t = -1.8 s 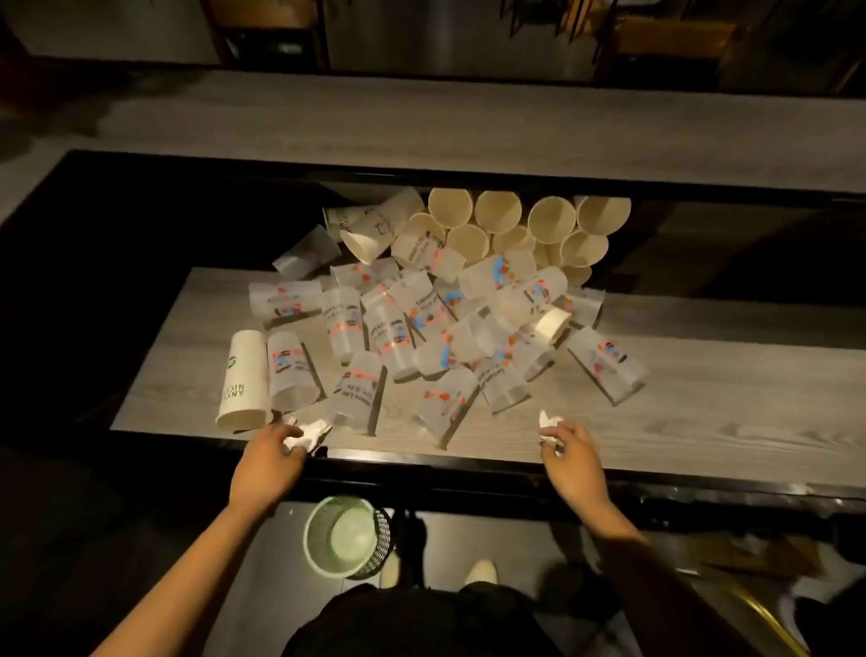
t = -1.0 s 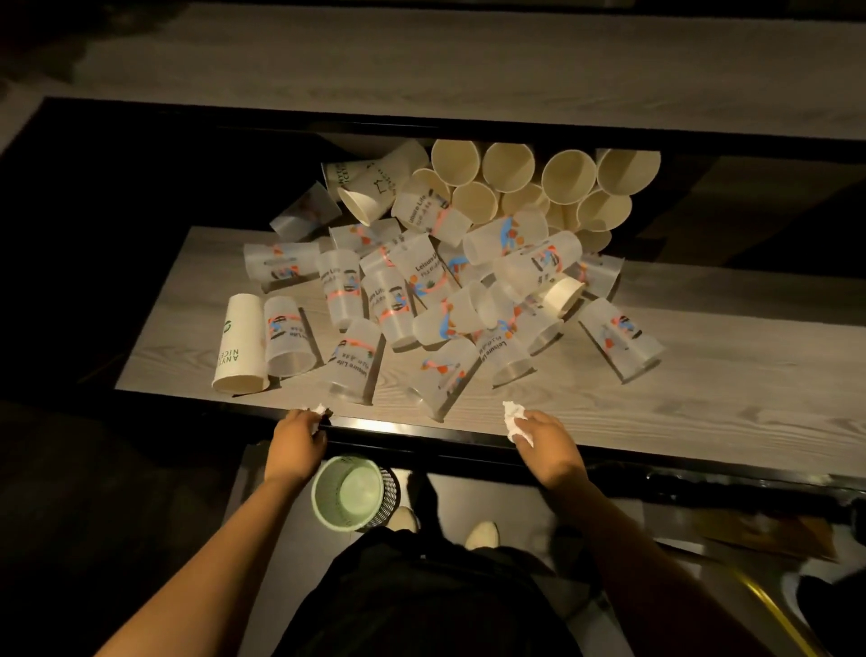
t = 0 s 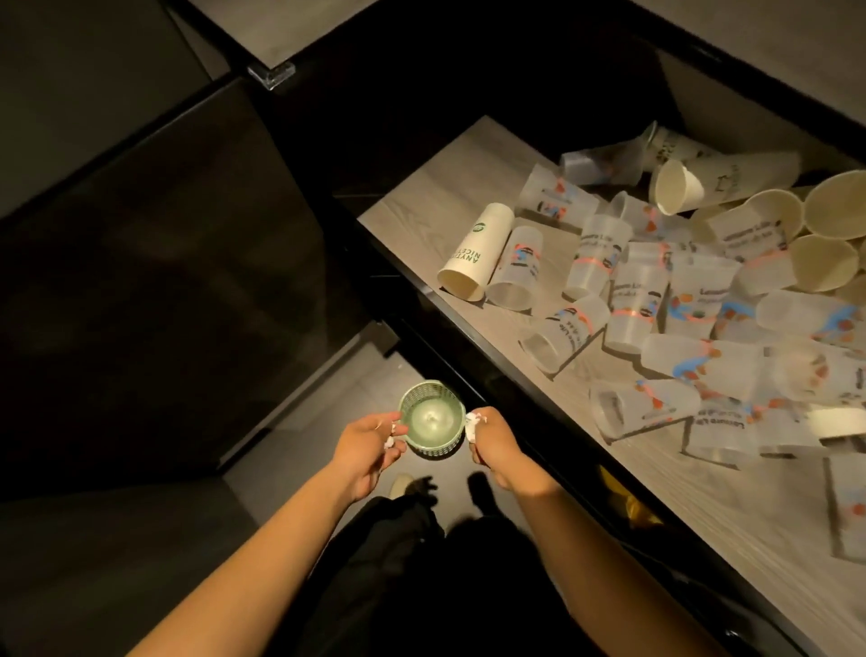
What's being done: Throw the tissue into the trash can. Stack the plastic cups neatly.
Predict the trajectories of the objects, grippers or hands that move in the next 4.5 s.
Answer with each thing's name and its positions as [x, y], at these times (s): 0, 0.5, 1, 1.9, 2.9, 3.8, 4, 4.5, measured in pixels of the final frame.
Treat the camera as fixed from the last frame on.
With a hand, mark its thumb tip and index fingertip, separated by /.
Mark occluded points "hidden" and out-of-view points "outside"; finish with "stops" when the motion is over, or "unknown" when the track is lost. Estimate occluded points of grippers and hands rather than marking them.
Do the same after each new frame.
crumpled white tissue: [391, 438] [406, 436] [433, 423] [433, 423] hidden hidden hidden hidden
crumpled white tissue: [472, 425] [442, 415] [446, 421] [446, 421] hidden hidden hidden hidden
printed translucent plastic cup: [564, 335] [564, 335] [564, 335] [564, 335] [562, 311] [587, 300] [599, 297] [586, 269]
printed translucent plastic cup: [517, 267] [517, 267] [517, 267] [517, 267] [517, 267] [545, 281] [548, 251] [563, 190]
left hand: [384, 434]/[398, 425] [396, 401]/[402, 404] [408, 414]/[414, 413] [543, 371]/[561, 358] [565, 331]/[595, 323] [520, 277]/[561, 244] [533, 260]/[546, 224] [534, 171]/[536, 191]
right hand: [482, 432]/[471, 428] [441, 379]/[444, 397] [452, 405]/[448, 410] [635, 398]/[625, 384] [562, 347]/[594, 282] [559, 305]/[618, 279] [571, 299]/[626, 276] [574, 285]/[618, 245]

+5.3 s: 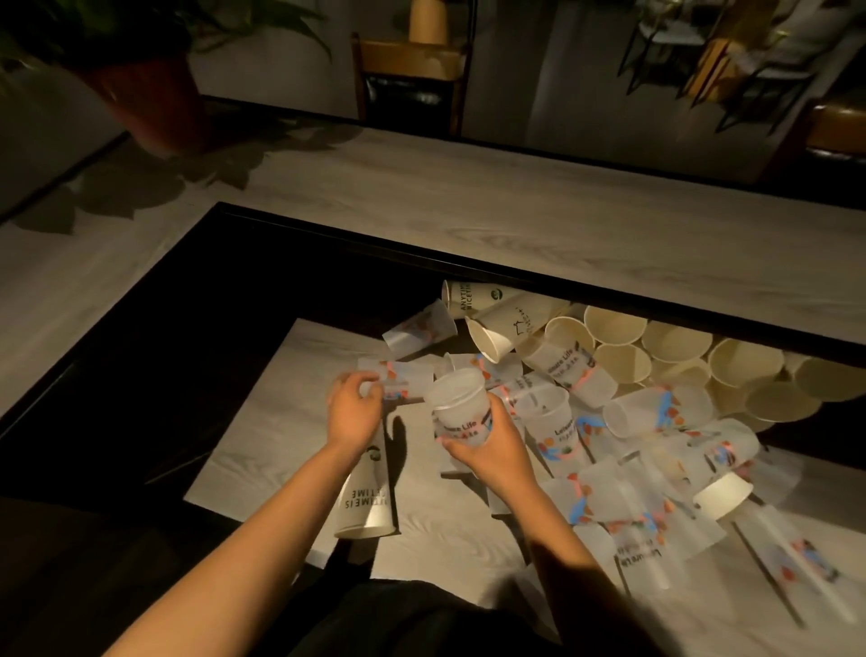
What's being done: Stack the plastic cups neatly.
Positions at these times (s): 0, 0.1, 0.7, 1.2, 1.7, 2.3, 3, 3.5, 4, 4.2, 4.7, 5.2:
printed translucent plastic cup: [463, 415] [463, 412] [446, 420] [437, 429] [463, 408] [470, 377] [477, 384] [473, 389] [450, 426] [454, 436] [550, 422] [649, 439]
printed translucent plastic cup: [394, 379] [395, 379] [383, 367] [370, 391] [455, 373] hidden hidden hidden hidden hidden hidden hidden
printed translucent plastic cup: [419, 331] [419, 331] [419, 331] [419, 331] [419, 331] [419, 331] [425, 354] [387, 337] [371, 367] [396, 376] [531, 375] hidden
left hand: [376, 385]/[380, 379] [365, 388]/[372, 386] [350, 377]/[352, 366] [313, 387]/[309, 377] [416, 377]/[426, 371] [408, 379]/[418, 347] [441, 362]/[436, 325] [397, 327]/[351, 319] [381, 368]/[331, 372] [408, 395]/[359, 372] [493, 383]/[509, 375] [543, 448]/[554, 444]
right hand: [442, 443]/[470, 397] [442, 443]/[471, 396] [427, 458]/[453, 406] [424, 462]/[448, 401] [439, 433]/[472, 383] [445, 404]/[477, 363] [450, 409]/[482, 375] [446, 412]/[478, 374] [435, 467]/[458, 408] [440, 478]/[459, 411] [521, 450]/[550, 401] [620, 462]/[652, 418]

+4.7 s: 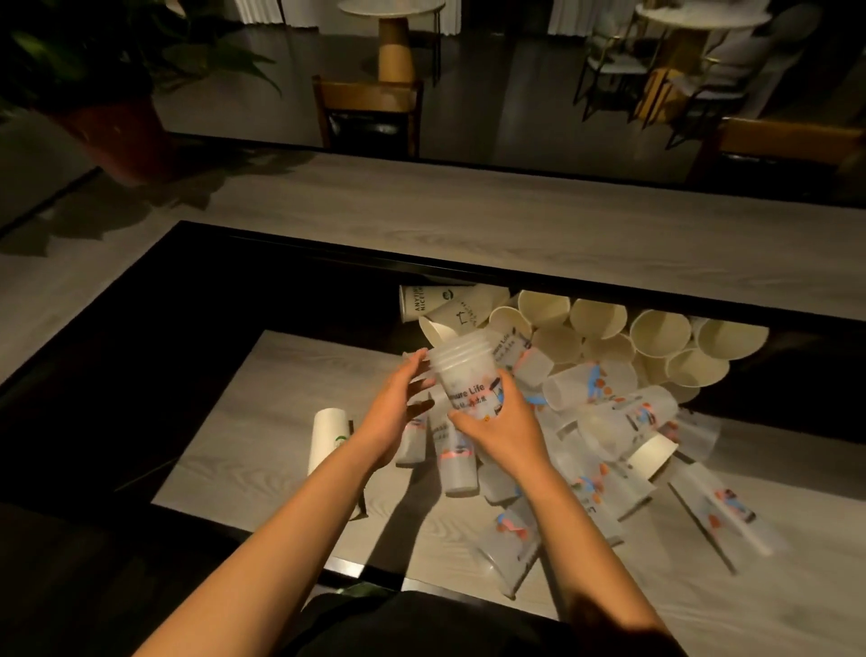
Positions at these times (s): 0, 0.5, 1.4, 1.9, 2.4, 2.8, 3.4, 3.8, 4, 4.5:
printed translucent plastic cup: [474, 387] [556, 394] [528, 495] [550, 553] [632, 496] [612, 455] [623, 448] [612, 461] [604, 470] [588, 487]
printed translucent plastic cup: [524, 465] [524, 465] [386, 433] [448, 496] [610, 463] hidden hidden hidden hidden hidden
printed translucent plastic cup: [499, 409] [499, 409] hidden hidden hidden [522, 449] [520, 436] [464, 403] [477, 414] [537, 440]
left hand: [422, 357]/[440, 351] [484, 423]/[495, 420] [362, 482]/[365, 471] [396, 482]/[397, 469] [572, 469]/[604, 463] [540, 488]/[536, 441] [531, 444]/[524, 443] [433, 426]/[453, 432] [447, 429]/[460, 434] [543, 469]/[537, 474]
right hand: [448, 414]/[476, 372] [532, 415]/[564, 378] [496, 532]/[537, 464] [521, 597]/[562, 511] [609, 532]/[627, 464] [597, 493]/[609, 427] [606, 485]/[628, 425] [595, 501]/[609, 439] [595, 509]/[602, 439] [578, 529]/[582, 454]

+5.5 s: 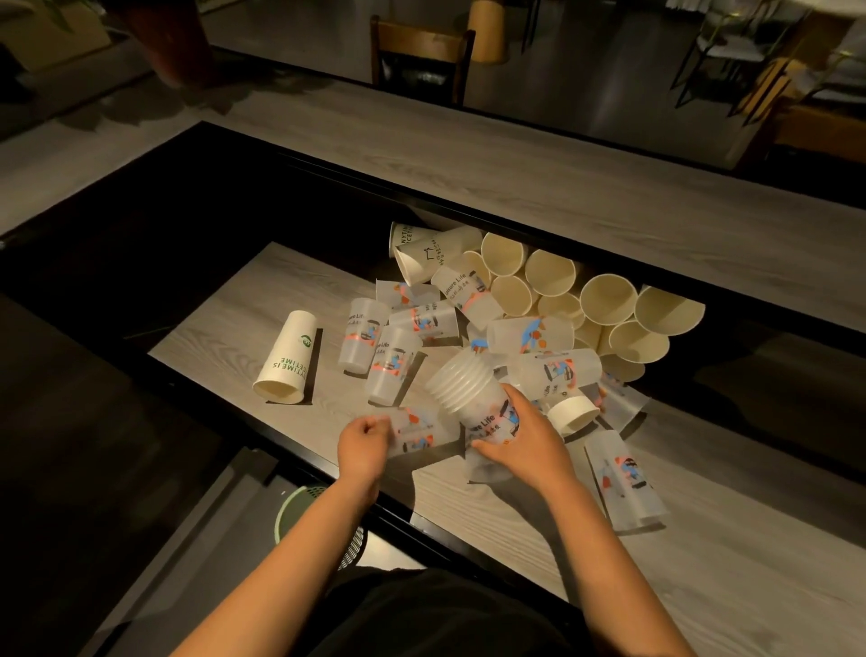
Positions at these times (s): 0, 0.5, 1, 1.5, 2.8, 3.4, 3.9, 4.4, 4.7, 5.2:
printed translucent plastic cup: [486, 412] [468, 402] [455, 377] [477, 362] [466, 364] [453, 357] [459, 350] [452, 353] [449, 357] [447, 368]
printed translucent plastic cup: [419, 429] [356, 368] [435, 340] hidden hidden hidden hidden hidden hidden hidden
printed translucent plastic cup: [392, 366] [392, 366] [391, 345] [389, 330] [373, 304] [430, 295] hidden hidden hidden hidden
printed translucent plastic cup: [363, 336] [363, 336] [363, 336] [363, 336] [363, 336] [363, 336] [363, 336] [368, 355] [369, 373] [369, 303]
printed translucent plastic cup: [425, 321] [425, 321] [425, 321] [425, 321] [425, 321] [417, 312] [409, 303] [404, 360] stops
left hand: [385, 425]/[391, 434] [302, 354]/[316, 360] [405, 316]/[413, 310] [412, 320]/[419, 314] [367, 292]/[363, 308] [408, 295]/[423, 287] [399, 289]/[400, 276] [381, 345]/[373, 314] [383, 353]/[355, 327] [361, 281]/[348, 300]
right hand: [471, 443]/[491, 389] [451, 430]/[470, 376] [433, 404]/[462, 345] [448, 384]/[485, 341] [445, 391]/[469, 345] [428, 376]/[467, 331] [432, 367]/[469, 333] [425, 371]/[464, 330] [422, 375]/[464, 333] [421, 385]/[456, 348]

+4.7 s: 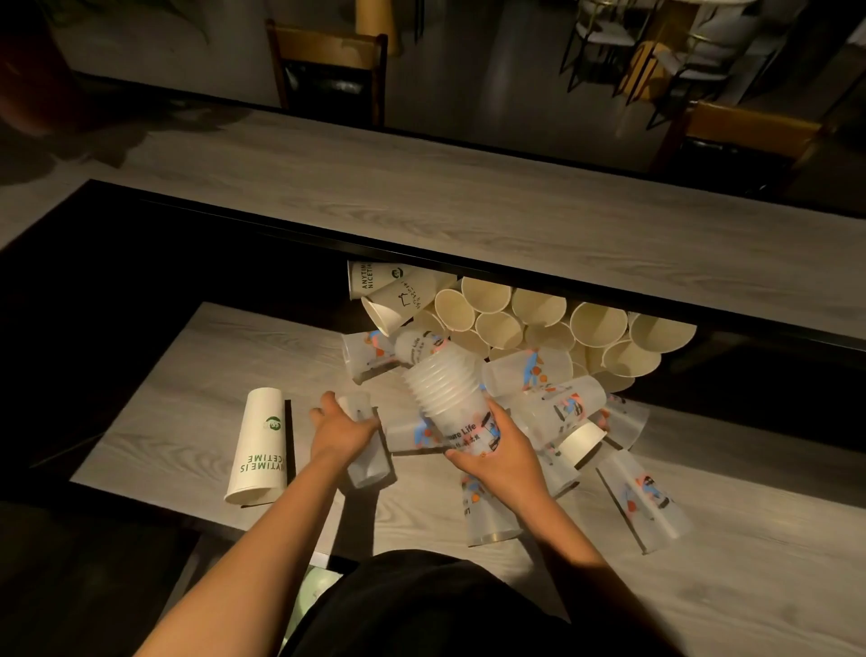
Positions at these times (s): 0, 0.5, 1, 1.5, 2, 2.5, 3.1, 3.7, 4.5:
printed translucent plastic cup: [467, 425] [467, 437] [472, 431] [487, 418] [496, 417] [483, 427] [475, 437] [487, 418] [484, 433]
printed translucent plastic cup: [361, 440] [351, 368] [427, 357] hidden hidden hidden hidden hidden hidden
printed translucent plastic cup: [413, 429] [413, 429] [413, 429] [413, 429] [458, 421] [393, 391] [459, 383] hidden hidden
printed translucent plastic cup: [372, 352] [372, 352] [372, 352] [372, 352] [372, 352] [372, 352] [372, 352] [373, 347] [353, 388]
left hand: [379, 421]/[337, 396] [345, 354]/[328, 372] [412, 352]/[408, 330] [420, 409]/[410, 382] [437, 457]/[420, 382] [385, 382]/[335, 366] [406, 381]/[402, 362] [358, 370]/[359, 364] [334, 394]/[327, 387]
right hand: [445, 455]/[474, 393] [445, 464]/[469, 410] [446, 457]/[474, 398] [465, 442]/[494, 390] [471, 439]/[500, 392] [459, 456]/[484, 407] [456, 467]/[481, 409] [462, 446]/[489, 390] [460, 459]/[479, 412]

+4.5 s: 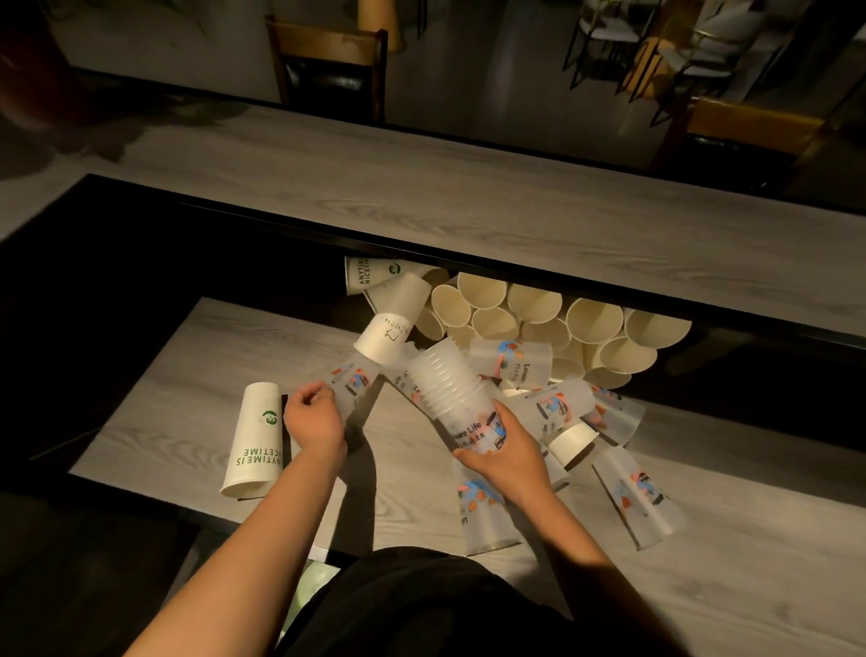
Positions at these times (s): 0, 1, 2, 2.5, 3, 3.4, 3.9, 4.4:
printed translucent plastic cup: [478, 428] [472, 432] [509, 421] [525, 420] [524, 427] [521, 432] [515, 428] [502, 428]
printed translucent plastic cup: [348, 383] [378, 342] hidden hidden hidden hidden hidden hidden
printed translucent plastic cup: [407, 373] hidden [420, 385] [447, 407] [444, 434] [402, 335] [470, 350] hidden
printed translucent plastic cup: hidden hidden hidden [470, 388] [470, 388] [470, 388] [470, 388] [353, 503]
left hand: [329, 389]/[322, 382] [333, 331]/[335, 321] [399, 391]/[401, 379] [420, 412]/[419, 414] [416, 407]/[415, 393] [353, 335]/[350, 324] [444, 349]/[457, 333] [378, 478]/[359, 428]
right hand: [453, 454]/[473, 408] [451, 459]/[476, 404] [483, 443]/[510, 405] [498, 438]/[532, 404] [496, 445]/[531, 404] [495, 453]/[517, 417] [490, 451]/[517, 401] [476, 454]/[499, 408]

